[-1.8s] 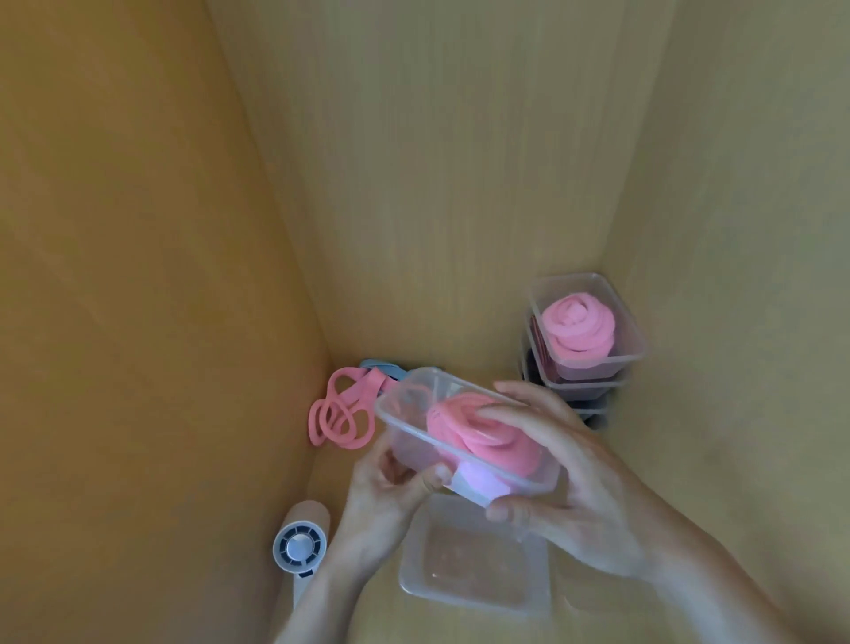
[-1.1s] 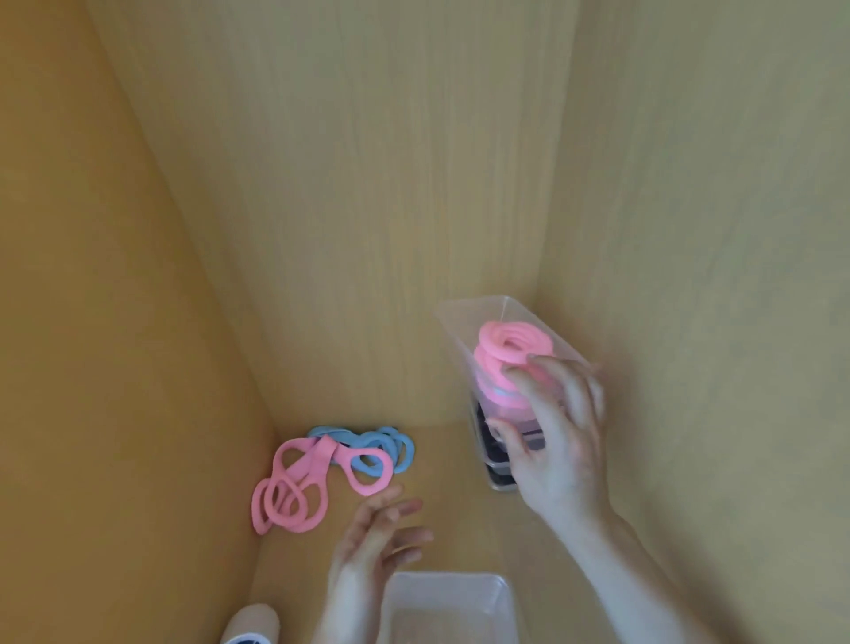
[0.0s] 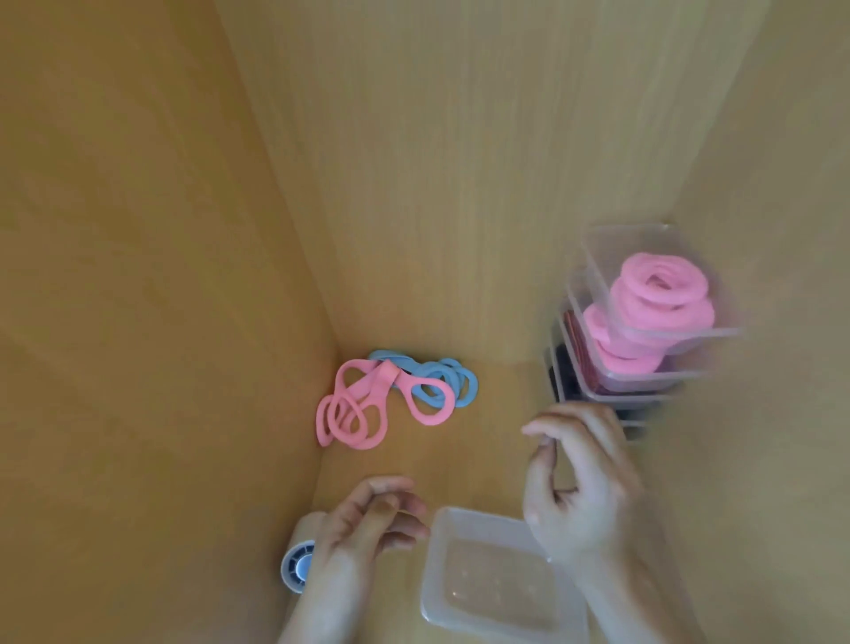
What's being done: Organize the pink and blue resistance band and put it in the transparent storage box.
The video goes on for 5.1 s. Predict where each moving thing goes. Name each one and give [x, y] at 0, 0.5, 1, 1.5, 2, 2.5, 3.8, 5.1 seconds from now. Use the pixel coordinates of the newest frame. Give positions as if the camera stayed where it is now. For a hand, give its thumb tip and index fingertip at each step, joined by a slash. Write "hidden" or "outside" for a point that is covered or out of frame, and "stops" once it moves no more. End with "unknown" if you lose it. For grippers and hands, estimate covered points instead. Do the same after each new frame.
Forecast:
pink resistance bands: [375, 398] [372, 393] [355, 393] [399, 388] [448, 388] [450, 392] [511, 123] [424, 85]
left hand: [402, 501]/[412, 494] [321, 536]/[341, 511] [332, 518]/[352, 495] [363, 459]/[369, 434] [345, 421]/[340, 396] [373, 387]/[359, 381] outside outside
right hand: [559, 437]/[529, 431] [355, 444]/[348, 416] [391, 395]/[386, 399] [457, 376]/[452, 381] [537, 386]/[522, 380] [516, 386]/[505, 387] outside [450, 145]/[430, 132]

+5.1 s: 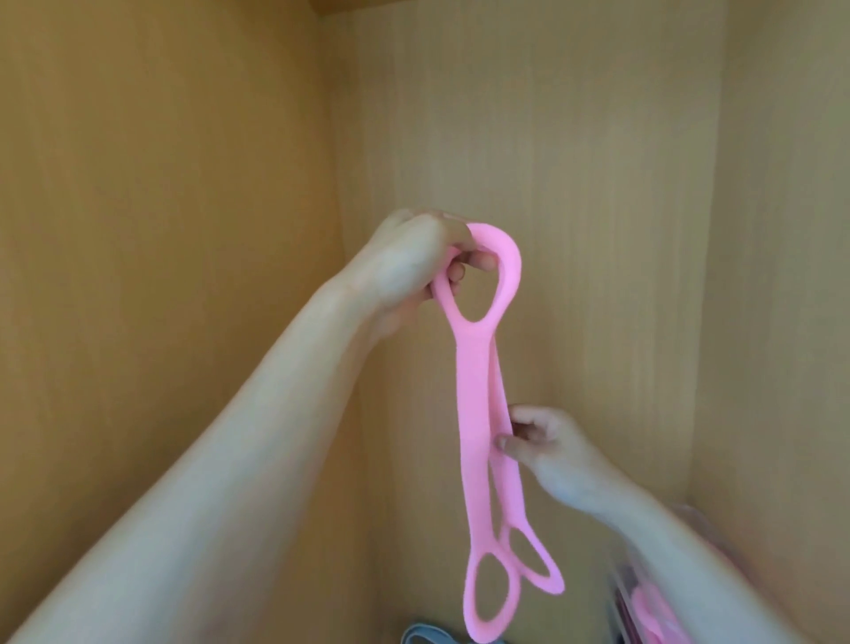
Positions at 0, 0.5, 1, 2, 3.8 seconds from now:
pink resistance bands: [478, 418] [466, 417] [447, 415] [450, 417] [593, 422]
left hand: [464, 252]/[490, 253] [458, 250]/[465, 256] [422, 239]/[448, 238] [419, 246]/[445, 247] [536, 407]/[559, 429]
right hand: [494, 442]/[481, 437] [470, 462]/[470, 447] [467, 430]/[446, 445] [438, 459]/[444, 458] [584, 304]/[612, 295]

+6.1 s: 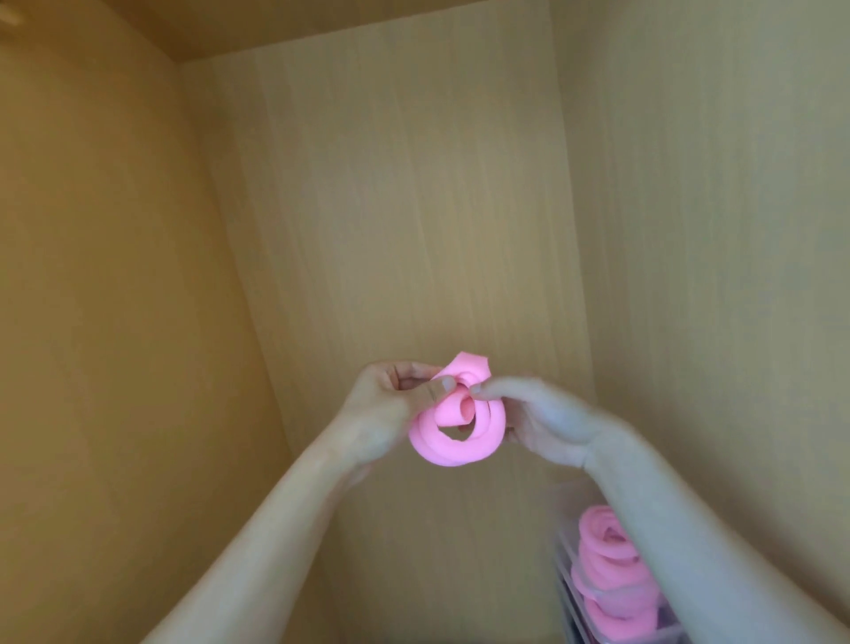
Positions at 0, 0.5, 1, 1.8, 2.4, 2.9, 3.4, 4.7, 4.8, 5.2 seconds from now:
pink resistance bands: [458, 412] [466, 481] [464, 629] outside outside outside outside outside stops
left hand: [452, 383]/[455, 383] [454, 433]/[459, 449] [448, 565]/[465, 592] outside outside outside outside outside outside outside
right hand: [461, 392]/[449, 394] [477, 449]/[468, 446] [481, 601]/[452, 579] outside outside outside outside outside outside outside

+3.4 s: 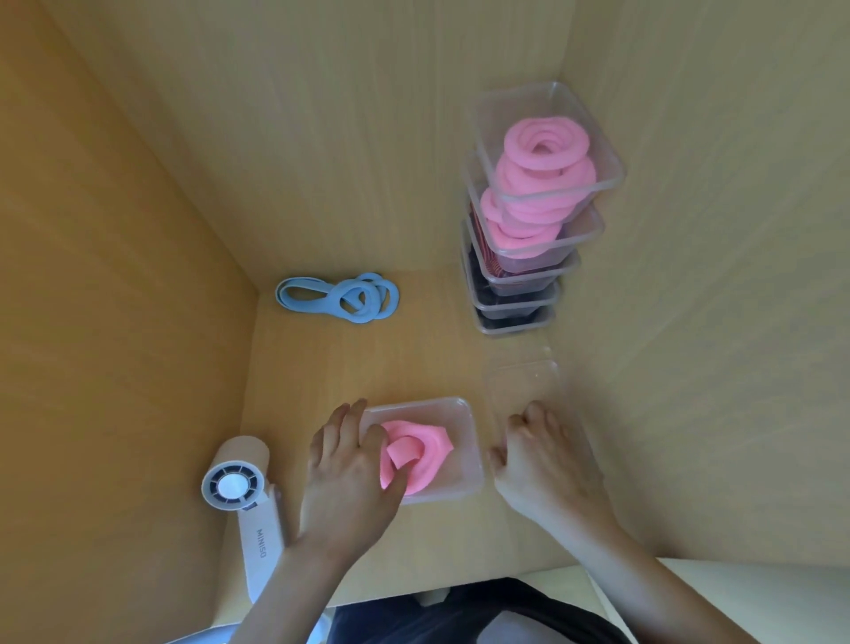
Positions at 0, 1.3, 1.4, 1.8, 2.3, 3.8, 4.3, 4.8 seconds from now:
pink resistance bands: [412, 455] [403, 454] [403, 454] [403, 454] [403, 454] [403, 454] [393, 443] [376, 449]
transparent storage box: [422, 451] [422, 451] [422, 451] [422, 451] [422, 451] [422, 451] [371, 456] [347, 467]
transparent box lid: [538, 418] [414, 423] [419, 423] [401, 447] [407, 445] [402, 456] [388, 430] [367, 428]
left hand: [402, 469]/[383, 447] [367, 425]/[366, 432] [357, 429]/[355, 442] [336, 426]/[333, 414] [338, 430]/[341, 402] [366, 444]/[356, 398] unknown
right hand: [491, 441]/[510, 436] [489, 416]/[494, 416] [484, 409]/[487, 402] [453, 398]/[463, 399] [465, 394]/[461, 393] [389, 455]/[391, 382] [415, 423]/[392, 381] [366, 469]/[387, 390]

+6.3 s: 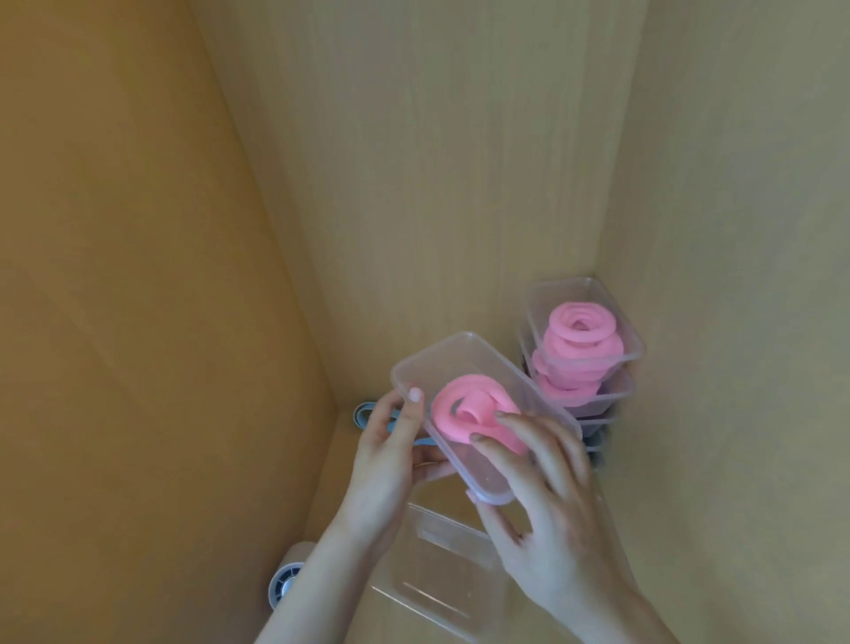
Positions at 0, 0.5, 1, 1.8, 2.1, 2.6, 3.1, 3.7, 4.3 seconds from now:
pink resistance bands: [475, 412] [573, 291] [573, 285] [578, 296] stops
transparent storage box: [481, 418] [586, 291] [588, 282] [582, 287] stops
transparent box lid: [481, 410] [590, 277] [593, 271] [584, 277] stops
empty transparent storage box: [441, 568] [441, 568] [441, 568] [441, 568] [436, 540] [429, 530] stops
blue resistance bands: [375, 418] [375, 418] [375, 418] [375, 418] [375, 418] [402, 416] [390, 418] [409, 382] [396, 341]
left hand: [421, 388]/[435, 393] [417, 412]/[443, 408] [411, 443]/[434, 440] [419, 532]/[434, 512] [443, 638]/[437, 586] [413, 622]/[427, 603] [398, 552]/[410, 521] [402, 373]/[390, 327] [400, 264]/[414, 284]
right hand: [501, 522]/[497, 470] [549, 334]/[564, 299] [560, 328]/[565, 286] [479, 471]/[466, 465] [434, 457]/[428, 433] [444, 448]/[431, 432] [423, 417]/[429, 432] [410, 352]/[410, 356] [421, 216]/[419, 207]

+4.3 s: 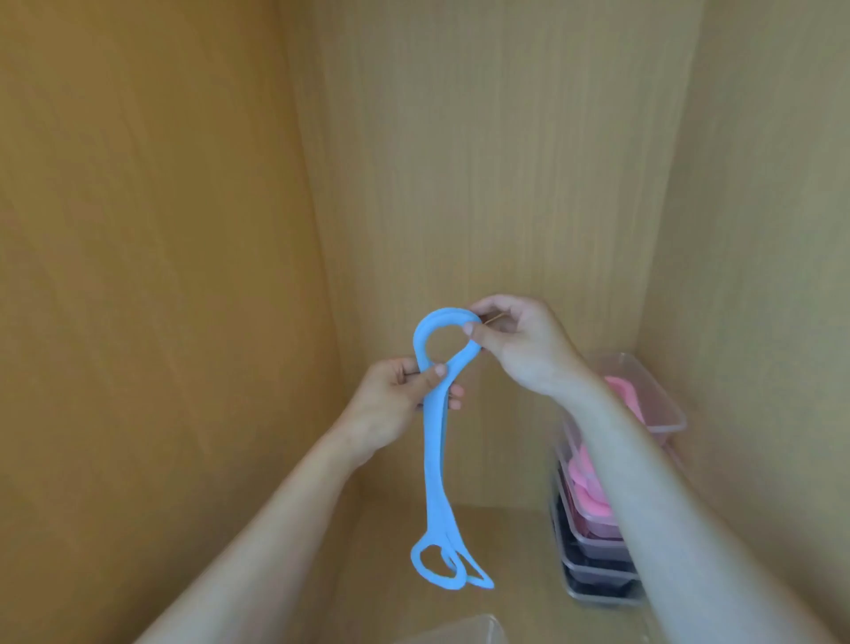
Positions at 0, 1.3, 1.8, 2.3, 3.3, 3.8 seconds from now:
blue resistance bands: [437, 445] [462, 314] [472, 324] [478, 321] [473, 269] [494, 275]
left hand: [440, 367]/[451, 384] [463, 362]/[475, 371] [479, 357]/[490, 406] [487, 355]/[485, 420] [464, 367]/[489, 364] [497, 343]/[498, 345]
right hand: [462, 327]/[462, 320] [484, 157]/[489, 154] [488, 132]/[491, 126] [514, 126]/[516, 125] [492, 72]/[491, 65] [500, 78]/[497, 71]

